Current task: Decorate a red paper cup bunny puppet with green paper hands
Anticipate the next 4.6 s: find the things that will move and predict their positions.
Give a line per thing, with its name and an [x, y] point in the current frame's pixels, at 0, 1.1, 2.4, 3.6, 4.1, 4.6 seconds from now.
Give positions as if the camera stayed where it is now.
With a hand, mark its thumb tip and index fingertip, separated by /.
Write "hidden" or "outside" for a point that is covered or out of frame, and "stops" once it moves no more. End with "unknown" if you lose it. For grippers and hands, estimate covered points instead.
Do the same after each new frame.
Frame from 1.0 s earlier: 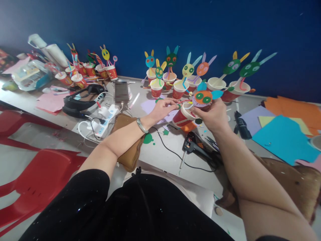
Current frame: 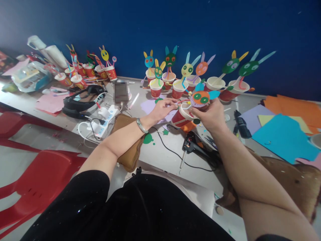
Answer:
red paper cup bunny puppet with orange face and blue ears: [185, 114] [188, 111] [183, 103] [245, 92] [243, 92] [226, 93]
left hand: [179, 106]/[175, 109] [185, 125]/[185, 106] [183, 114]/[178, 97] unknown
right hand: [185, 108]/[198, 96] [185, 107]/[201, 95] [186, 108]/[188, 103] [244, 97]/[245, 95] [241, 98]/[239, 99] [224, 100]/[223, 101]

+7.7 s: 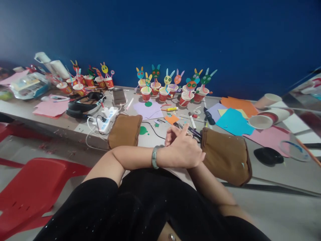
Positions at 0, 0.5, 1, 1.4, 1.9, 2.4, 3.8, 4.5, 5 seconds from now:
black hot glue gun: [179, 133] [179, 133] [179, 133] [179, 133] [179, 133] [179, 133] [166, 127] [168, 126] [168, 125]
black-handled scissors: [193, 134] [193, 134] [193, 134] [193, 134] [193, 134] [193, 134] [186, 133] [182, 128] [184, 127]
left hand: [208, 157]/[221, 145] [212, 186]/[218, 169] [183, 158]/[178, 151] [136, 131]/[134, 133] [140, 132]/[138, 135] [135, 125]/[132, 121] [159, 129]/[160, 128] [162, 129]/[164, 127] [161, 130]/[160, 121]

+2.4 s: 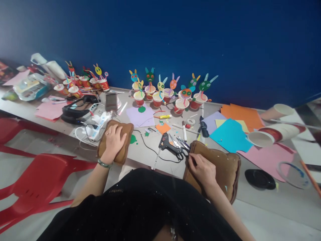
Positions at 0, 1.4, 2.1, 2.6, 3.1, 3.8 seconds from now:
black hot glue gun: [167, 144] [157, 137] [158, 135] [158, 135] [158, 134] [165, 137]
black-handled scissors: [180, 146] [176, 143] [172, 139] stops
left hand: [125, 134]/[122, 129] [148, 138]/[151, 136] [152, 138]/[155, 135] [150, 140]/[151, 129] [154, 136]/[153, 135] [157, 136]/[159, 137]
right hand: [190, 155]/[188, 155] [179, 149]/[180, 147] [173, 140]/[175, 137] [177, 141]/[178, 138] [179, 143]/[179, 141] [168, 148]/[170, 143]

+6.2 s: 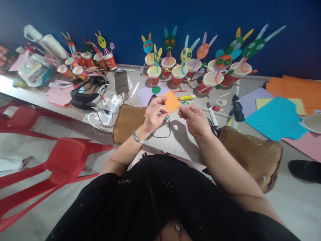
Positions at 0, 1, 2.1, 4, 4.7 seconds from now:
small orange paper piece: [172, 102] [148, 97] [181, 137] hidden [185, 132]
left hand: [165, 110]/[165, 113] [147, 103]/[142, 103] [195, 133]/[192, 134] [198, 141]/[189, 136] [187, 152]/[185, 140]
right hand: [178, 106]/[182, 111] [205, 122]/[211, 130] [191, 136]/[182, 132] [190, 139]/[175, 145] [223, 88]/[221, 95]

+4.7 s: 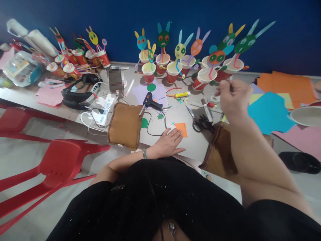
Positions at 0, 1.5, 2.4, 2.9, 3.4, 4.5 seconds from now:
small red bottle cap: [211, 104] [185, 123] [179, 126] stops
right hand: [216, 84]/[215, 91] [183, 124]/[181, 121] [178, 126]/[177, 127] [178, 126]/[176, 126] [215, 109]/[210, 110] [236, 115]/[235, 115]

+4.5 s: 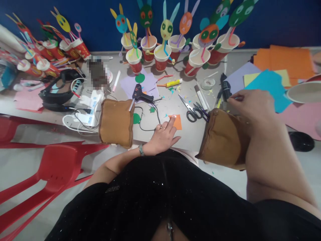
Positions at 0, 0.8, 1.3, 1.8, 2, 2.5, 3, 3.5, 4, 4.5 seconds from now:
black and clear pen: hidden [217, 94] [212, 99] [207, 105] [204, 108] [181, 94] [167, 102] [169, 102] [173, 98] [182, 115]
left hand: [179, 137]/[172, 129] [177, 137]/[171, 132] [178, 139]/[171, 134] [178, 140]/[172, 136] [177, 139]/[172, 136] [178, 137]/[173, 134] [178, 136]/[175, 132] stops
right hand: [230, 100]/[230, 99] [225, 96]/[219, 104] unknown

